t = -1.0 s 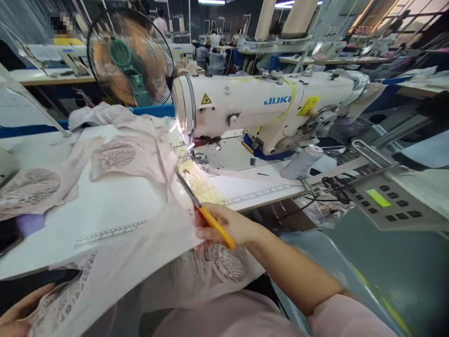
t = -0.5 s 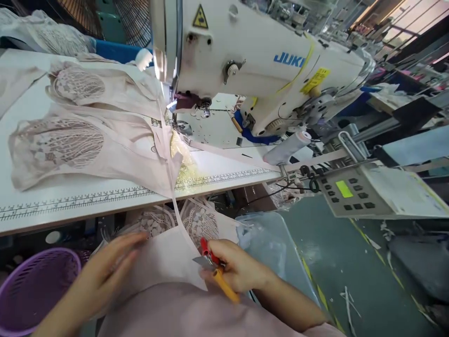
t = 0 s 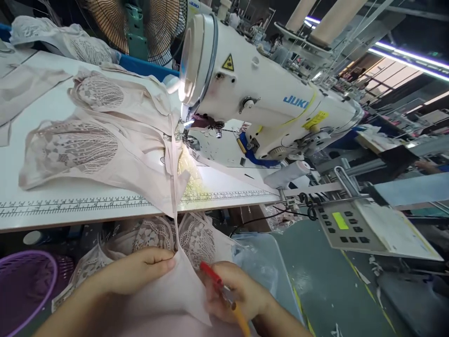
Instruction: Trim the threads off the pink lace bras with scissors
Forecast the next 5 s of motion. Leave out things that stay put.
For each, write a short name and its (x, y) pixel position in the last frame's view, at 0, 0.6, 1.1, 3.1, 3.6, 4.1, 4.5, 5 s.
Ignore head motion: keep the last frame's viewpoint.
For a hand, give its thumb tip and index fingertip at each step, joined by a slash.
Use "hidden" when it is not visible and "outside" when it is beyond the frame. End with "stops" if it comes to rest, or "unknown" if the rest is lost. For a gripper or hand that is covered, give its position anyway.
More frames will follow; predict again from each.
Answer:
orange and red handled scissors: (226, 295) (211, 239) (205, 237) (212, 253) (226, 244) (231, 247) (217, 255) (207, 258)
pink lace bra: (165, 290) (129, 290) (126, 291) (171, 254) (195, 253) (192, 258) (176, 261) (186, 267)
left hand: (179, 264)/(177, 283) (167, 255)/(150, 274) (162, 258)/(144, 278) (166, 235)/(154, 219) unknown
right hand: (207, 311)/(213, 298) (210, 270)/(224, 242) (206, 269)/(218, 241) (197, 248)/(199, 243) (213, 254)/(216, 247) (217, 244)/(224, 244) (204, 252)/(207, 250) (201, 261)/(211, 258)

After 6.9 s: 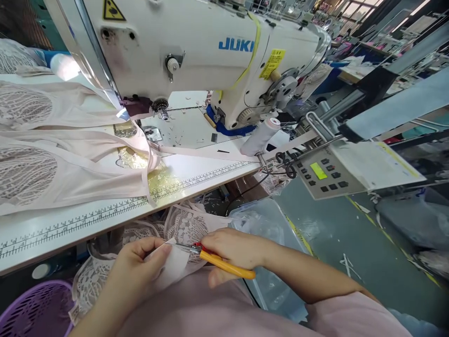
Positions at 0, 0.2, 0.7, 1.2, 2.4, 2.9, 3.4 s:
orange and red handled scissors: (205, 254) (206, 253) (206, 251) (201, 244) (199, 231) (297, 201) (242, 202)
pink lace bra: (158, 271) (158, 272) (160, 271) (162, 268) (145, 257) (116, 274) (168, 256)
left hand: (176, 246)/(170, 261) (176, 245)/(168, 260) (178, 244)/(171, 260) (176, 244)/(169, 259) (145, 264)/(122, 235) unknown
right hand: (203, 291)/(216, 259) (204, 286)/(218, 260) (202, 275)/(218, 261) (190, 269)/(213, 246) (167, 252)/(181, 239) (241, 216)/(231, 210) (239, 204)/(254, 209)

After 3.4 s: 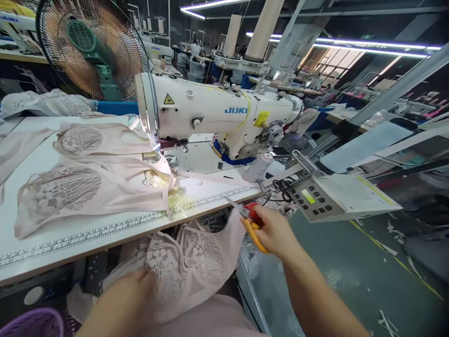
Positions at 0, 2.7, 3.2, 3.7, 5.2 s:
orange and red handled scissors: (247, 218) (220, 290) (231, 293) (207, 249) (211, 259)
pink lace bra: (179, 271) (180, 247) stops
pink lace bra: (88, 192) (152, 308) (165, 302) (158, 300) (165, 295)
right hand: (245, 220)/(257, 225) (212, 313)/(221, 298) (212, 314)/(220, 303) (208, 279)/(218, 253) (194, 269)/(208, 262)

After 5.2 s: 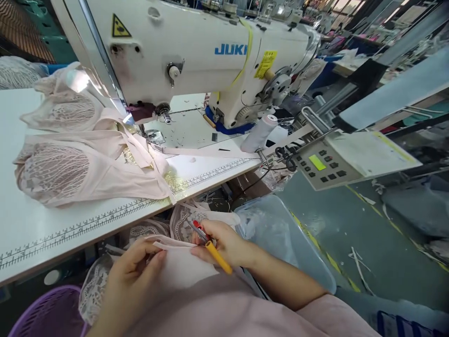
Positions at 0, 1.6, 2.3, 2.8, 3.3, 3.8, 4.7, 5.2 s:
orange and red handled scissors: (208, 243) (206, 242) (193, 243) (196, 242) (180, 247) (183, 243) (189, 248) (214, 237)
pink lace bra: (168, 271) (165, 266) (180, 268) (169, 272) (153, 270) (158, 271) (168, 271) (181, 267)
left hand: (162, 252)/(165, 256) (148, 253)/(144, 252) (183, 261)/(188, 251) (171, 250)/(163, 260) (144, 253)/(138, 255) (158, 250)/(152, 255) (170, 251)/(162, 254) (196, 246)/(188, 255)
right hand: (189, 256)/(205, 246) (195, 244)/(204, 240) (196, 257)/(198, 245) (186, 284)/(185, 252) (164, 290)/(176, 260) (165, 268)/(190, 247) (188, 268)/(203, 254) (214, 266)/(211, 253)

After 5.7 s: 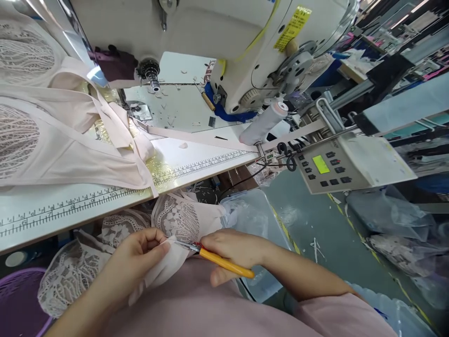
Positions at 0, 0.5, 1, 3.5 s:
orange and red handled scissors: (203, 251) (204, 250) (204, 249) (291, 201)
pink lace bra: (151, 271) (150, 272) (151, 271) (156, 254)
left hand: (174, 242)/(164, 251) (173, 242)/(163, 251) (173, 242)/(163, 251) (124, 271)/(143, 251)
right hand: (205, 296)/(211, 263) (204, 295)/(215, 262) (204, 275)/(218, 258) (278, 197)/(288, 204)

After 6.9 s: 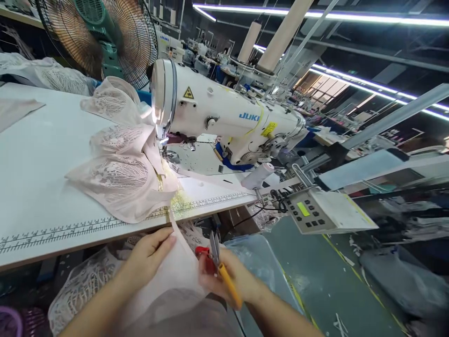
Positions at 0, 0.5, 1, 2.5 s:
orange and red handled scissors: (217, 265) (188, 235) (181, 233) (191, 257)
pink lace bra: (151, 286) (135, 295) (135, 293) (159, 279)
left hand: (177, 235)/(186, 231) (156, 261)/(167, 263) (151, 257)/(162, 260) (169, 267)/(164, 273)
right hand: (202, 284)/(206, 276) (189, 260)/(198, 245) (180, 258)/(195, 237) (185, 270)/(199, 259)

